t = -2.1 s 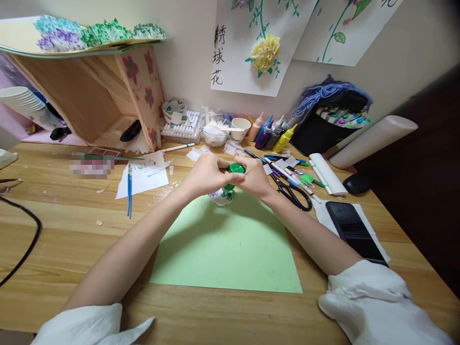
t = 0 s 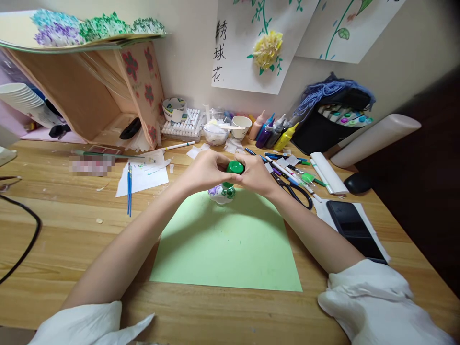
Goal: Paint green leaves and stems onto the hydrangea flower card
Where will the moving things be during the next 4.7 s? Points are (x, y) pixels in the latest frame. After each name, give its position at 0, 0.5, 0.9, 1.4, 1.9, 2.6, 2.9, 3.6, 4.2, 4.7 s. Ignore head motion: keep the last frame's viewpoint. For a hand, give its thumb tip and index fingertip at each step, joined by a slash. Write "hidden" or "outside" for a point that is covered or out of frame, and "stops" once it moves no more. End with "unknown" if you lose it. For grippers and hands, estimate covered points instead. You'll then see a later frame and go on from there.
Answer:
left hand: (241, 178)/(231, 179) (242, 177)/(231, 180) (241, 178)/(231, 180) (241, 177)/(231, 180) (241, 177)/(231, 179) (239, 179)/(240, 168) (233, 187)/(237, 167) (237, 178)/(238, 166) (238, 169)/(241, 158) (239, 175)/(240, 160)
right hand: (222, 176)/(243, 171) (221, 176)/(244, 172) (222, 176)/(243, 172) (221, 176)/(245, 172) (222, 175)/(244, 171) (225, 174)/(242, 167) (223, 171)/(239, 166) (227, 175)/(228, 167) (227, 174)/(227, 168) (227, 178)/(226, 170)

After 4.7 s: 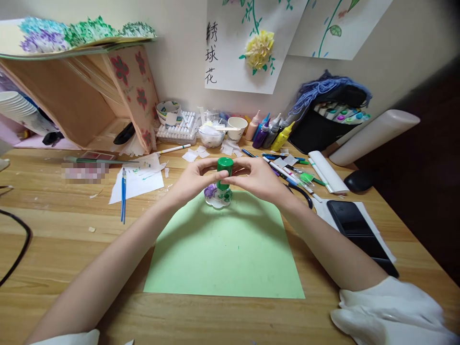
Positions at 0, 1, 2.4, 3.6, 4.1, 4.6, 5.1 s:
green paint squeeze bottle: (224, 172) (226, 173) (232, 168) (241, 172) stops
left hand: (233, 178)/(234, 162) (236, 179)/(236, 171) (244, 178)/(244, 162) (248, 173)/(246, 163) (252, 177)/(254, 170) (251, 178)/(253, 173) (250, 176)/(253, 169)
right hand: (221, 181)/(220, 173) (229, 179)/(227, 177) (228, 179)/(230, 168) (234, 177)/(233, 169) (237, 178)/(238, 176) (238, 179)/(241, 180) (234, 179)/(238, 175)

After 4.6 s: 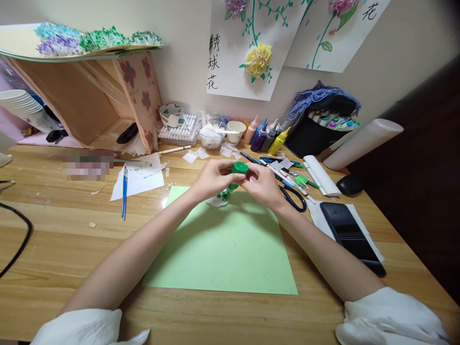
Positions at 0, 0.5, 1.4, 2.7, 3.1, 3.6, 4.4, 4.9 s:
green paint squeeze bottle: (238, 173) (238, 172) (242, 161) (245, 135) (246, 134) (250, 136) stops
white paint squeeze bottle: hidden hidden hidden (271, 124) (274, 122) (308, 93) (235, 165) (233, 173)
left hand: (248, 177)/(250, 173) (248, 176)/(251, 170) (250, 158)/(246, 148) (253, 137)/(251, 130) (255, 134)/(256, 127) (289, 102)/(304, 119) (252, 179)/(240, 167) (249, 180)/(246, 168)
right hand: (237, 179)/(239, 179) (232, 179)/(236, 175) (250, 149)/(246, 146) (271, 119)/(271, 116) (277, 115)/(278, 116) (344, 60)/(339, 67) (232, 174)/(233, 161) (229, 180)/(236, 168)

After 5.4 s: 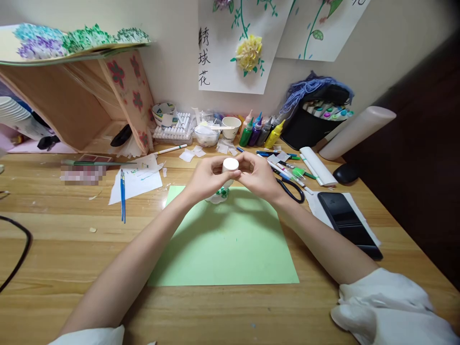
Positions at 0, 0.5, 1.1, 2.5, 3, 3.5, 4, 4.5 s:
white paint squeeze bottle: (229, 171) (228, 172) (229, 171) (229, 171) (229, 172) (239, 161) (251, 153) (279, 135)
left hand: (244, 174)/(241, 168) (243, 174)/(240, 169) (243, 173)/(240, 169) (244, 173)/(241, 170) (244, 173)/(241, 169) (222, 149)/(226, 150) (260, 163)/(254, 157) (299, 137)/(286, 140)
right hand: (224, 177)/(232, 167) (224, 177)/(231, 169) (225, 176)/(231, 169) (225, 175)/(232, 168) (225, 176)/(232, 169) (237, 158)/(244, 154) (257, 154)/(256, 152) (277, 152)/(274, 144)

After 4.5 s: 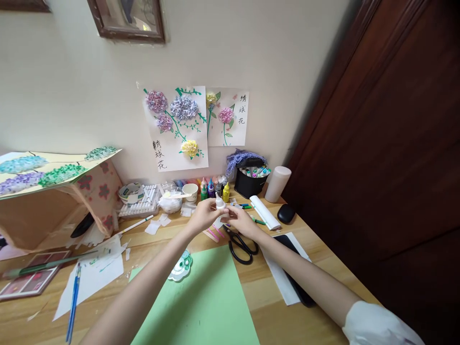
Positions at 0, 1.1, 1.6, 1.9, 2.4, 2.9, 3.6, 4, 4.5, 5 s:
white paint squeeze bottle: (219, 207) (218, 175) (218, 180) (218, 183) hidden hidden hidden hidden hidden hidden
flower-shaped paint palette: (180, 265) (180, 265) (180, 265) (180, 265) (180, 265) (180, 265) (172, 260) (159, 266) (100, 297) outside
left hand: (230, 210)/(226, 209) (221, 179)/(219, 176) (221, 178)/(217, 177) (223, 179)/(220, 178) (209, 180)/(214, 176) (159, 277)/(163, 295) (162, 269)/(161, 275) (150, 271)/(145, 273) (82, 312)/(83, 312) outside

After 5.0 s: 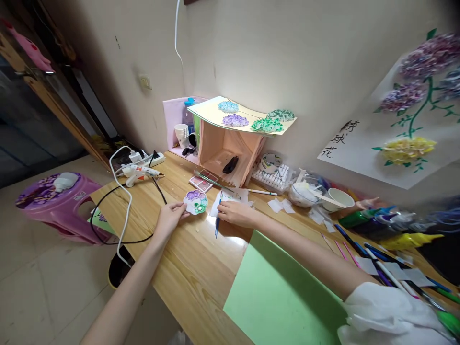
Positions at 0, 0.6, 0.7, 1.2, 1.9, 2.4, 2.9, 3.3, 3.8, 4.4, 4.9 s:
flower-shaped paint palette: (195, 202) (211, 192) (218, 194) (255, 220) stops
thin blue paintbrush: (218, 218) (226, 216) (253, 216) (299, 247) (290, 244) stops
left hand: (189, 205)/(189, 205) (204, 193)/(204, 194) (213, 196)/(211, 196) (249, 217)/(248, 216) stops
right hand: (221, 217)/(222, 220) (230, 217)/(233, 223) (250, 216)/(245, 219) (297, 246)/(288, 244) (283, 244)/(277, 242) stops

